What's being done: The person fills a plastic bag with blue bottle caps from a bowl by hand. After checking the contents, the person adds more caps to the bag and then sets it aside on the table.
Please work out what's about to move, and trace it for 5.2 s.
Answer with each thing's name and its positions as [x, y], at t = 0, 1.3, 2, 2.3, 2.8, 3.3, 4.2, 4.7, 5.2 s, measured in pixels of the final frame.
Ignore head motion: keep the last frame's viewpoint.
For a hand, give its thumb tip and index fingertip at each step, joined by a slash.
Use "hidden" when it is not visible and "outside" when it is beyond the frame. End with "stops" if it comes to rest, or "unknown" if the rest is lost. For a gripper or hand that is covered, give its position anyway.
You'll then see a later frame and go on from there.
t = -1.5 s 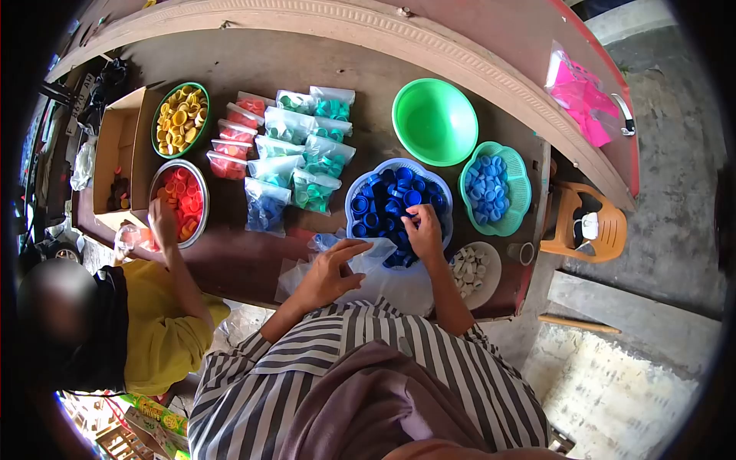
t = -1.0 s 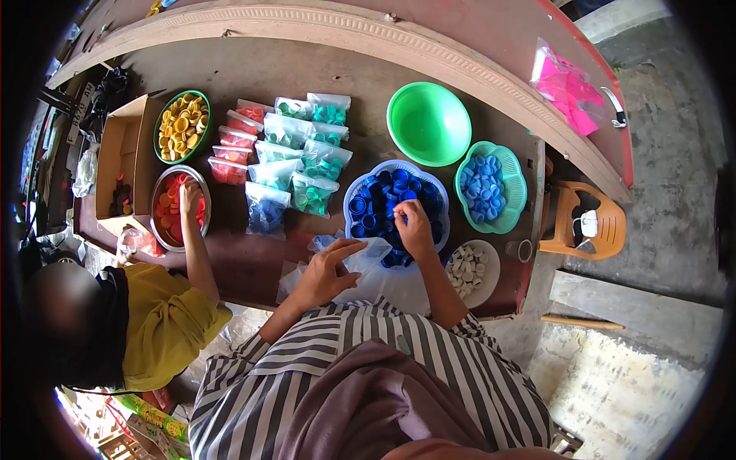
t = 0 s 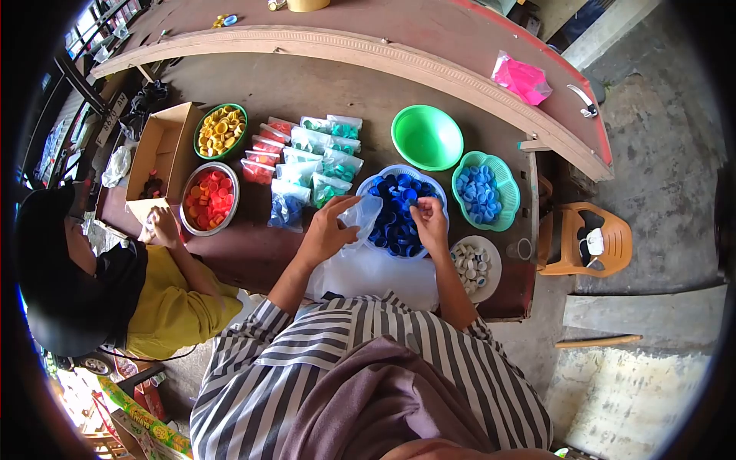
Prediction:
clear plastic bag of blue caps: [360, 221] [360, 207] [377, 213] [382, 219] [389, 225] [392, 209] [351, 192] [347, 205] [348, 223]
left hand: [356, 232]/[359, 201] [363, 200]/[359, 173] [358, 171]/[352, 152] [364, 187]/[359, 163] [371, 201]/[366, 177] [377, 189]/[372, 166] [345, 209]/[347, 179] [342, 224]/[344, 185] [345, 241]/[345, 203]
right hand: [410, 208]/[419, 203] [377, 236]/[375, 201] [386, 256]/[365, 241] [389, 266]/[371, 248] [405, 261]/[381, 248] [405, 249]/[382, 233] [374, 234]/[373, 224] [384, 185]/[383, 180] [407, 213]/[408, 208]

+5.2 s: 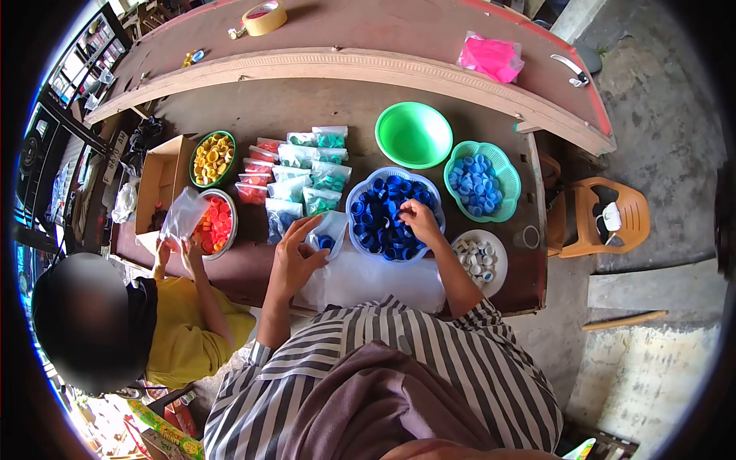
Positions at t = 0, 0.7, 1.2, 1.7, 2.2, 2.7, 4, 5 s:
clear plastic bag of blue caps: [325, 237] [324, 246] [335, 241] [344, 227] [332, 219] [329, 221] [330, 248] [349, 235]
dark blue bottle caps: hidden hidden hidden [392, 194] [373, 212] [402, 217] [399, 227] [376, 231]
left hand: [325, 255]/[320, 218] [326, 265]/[321, 228] [335, 260]/[332, 224] [346, 249]/[338, 211] [334, 240]/[324, 205] [332, 243]/[322, 207] [333, 269]/[322, 234] [352, 254]/[344, 218]
right hand: [399, 215]/[399, 211] [389, 220]/[382, 211] [403, 220]/[408, 206] [392, 203]/[395, 185] [371, 218]/[369, 212] [395, 218]/[396, 216] [391, 222]/[393, 222] [388, 229]/[382, 228]

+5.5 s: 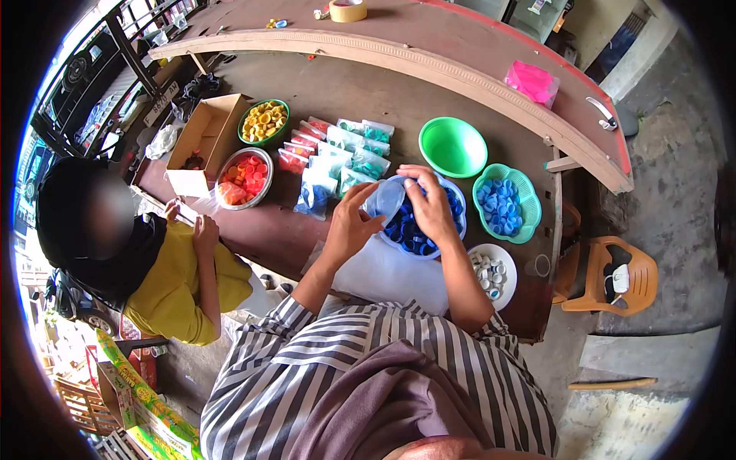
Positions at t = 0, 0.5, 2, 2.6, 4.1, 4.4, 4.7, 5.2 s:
clear plastic bag of blue caps: [384, 201] [368, 201] [369, 216] [364, 215] [378, 223] [385, 228] [399, 220] [404, 231]
left hand: [382, 220]/[378, 185] [365, 219]/[358, 182] [366, 228]/[359, 193] [363, 230]/[354, 196] [375, 238]/[366, 188] [361, 267]/[363, 201] [363, 273]/[377, 248] [365, 264]/[379, 247]
right hand: [407, 182]/[403, 174] [423, 217]/[422, 213] [421, 212]/[420, 205] [416, 218]/[415, 210] [381, 241]/[380, 229] [389, 234]/[386, 223] [408, 214]/[401, 208] [445, 220]/[441, 211]

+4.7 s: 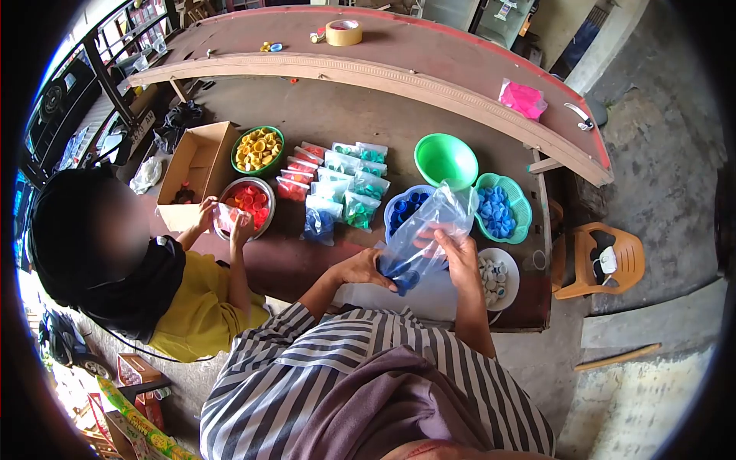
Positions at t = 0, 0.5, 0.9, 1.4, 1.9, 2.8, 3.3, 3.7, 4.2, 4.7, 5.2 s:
clear plastic bag of blue caps: [423, 238] [424, 247] [419, 240] [420, 236] [416, 234] [417, 222] [423, 203] [439, 181] [413, 243] [415, 230] [417, 230]
left hand: [393, 292]/[402, 266] [391, 283]/[399, 265] [388, 263]/[395, 254] [389, 266]/[396, 256] [385, 262]/[394, 248] [391, 259]/[395, 248] [401, 243]/[404, 226] [443, 174]/[441, 160] [392, 266]/[394, 257] [395, 249]/[397, 243] [399, 239]/[393, 227]
right hand: [436, 232]/[426, 227] [461, 232]/[455, 225] [462, 220]/[453, 217] [458, 220]/[452, 215] [459, 215]/[452, 211] [465, 202]/[453, 198] [468, 176]/[454, 178] [474, 163]/[467, 160] [427, 288]/[428, 269] [420, 258]/[422, 249] [428, 245]/[438, 248]

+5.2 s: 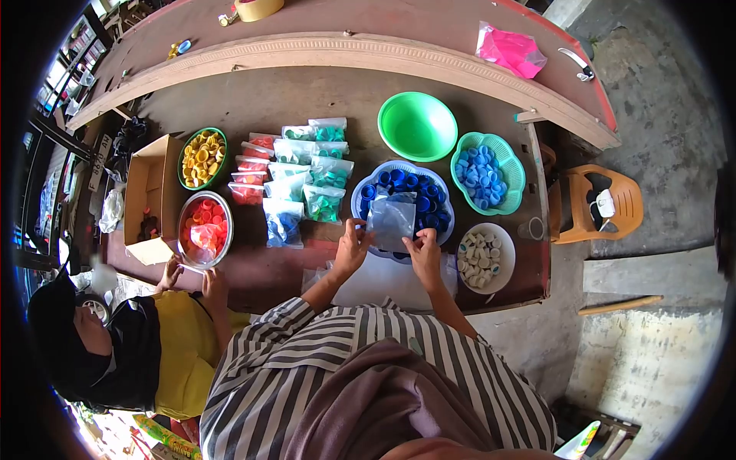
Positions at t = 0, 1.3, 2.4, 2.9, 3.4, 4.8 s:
clear plastic bag of blue caps: [391, 221] [392, 218] [393, 214] [391, 214] [390, 216] [323, 250]
left hand: [372, 234]/[362, 222] [373, 234]/[367, 235] [372, 239]/[384, 217] [374, 230]/[374, 224] [370, 223]/[368, 215] [308, 234]/[311, 236]
right hand: [406, 236]/[418, 238] [406, 239]/[412, 239] [408, 240]/[410, 232] [406, 234]/[410, 227] [403, 233]/[409, 224] [356, 247]/[358, 234]

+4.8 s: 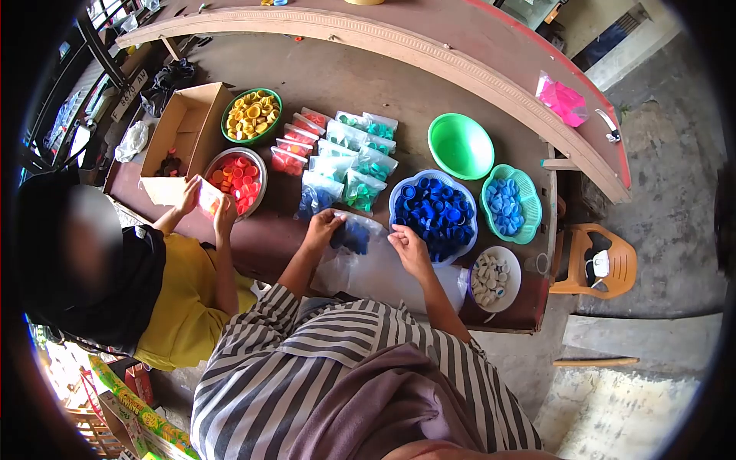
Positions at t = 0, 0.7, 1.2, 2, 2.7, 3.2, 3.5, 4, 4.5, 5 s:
clear plastic bag of blue caps: [353, 233] [358, 210] stops
empty clear plastic bag: hidden hidden hidden [401, 275] [404, 280] [409, 283] [409, 283] [401, 282] [397, 262] [399, 247]
left hand: [344, 214]/[346, 217] [346, 195]/[339, 189] [350, 222]/[344, 212] [366, 280]/[369, 262] [378, 275]/[372, 271] [392, 273]/[386, 257] [390, 260]/[401, 265] [397, 274]/[411, 262] [379, 250]/[396, 238] [356, 238]/[359, 216]
right hand: [389, 237]/[393, 225] [438, 252]/[440, 244] [451, 252]/[452, 246] [423, 301]/[430, 289] [433, 298]/[438, 295] [426, 299]/[430, 294] [421, 297]/[423, 290] [425, 282]/[428, 267] [425, 257]/[418, 255] [448, 249]/[445, 249]

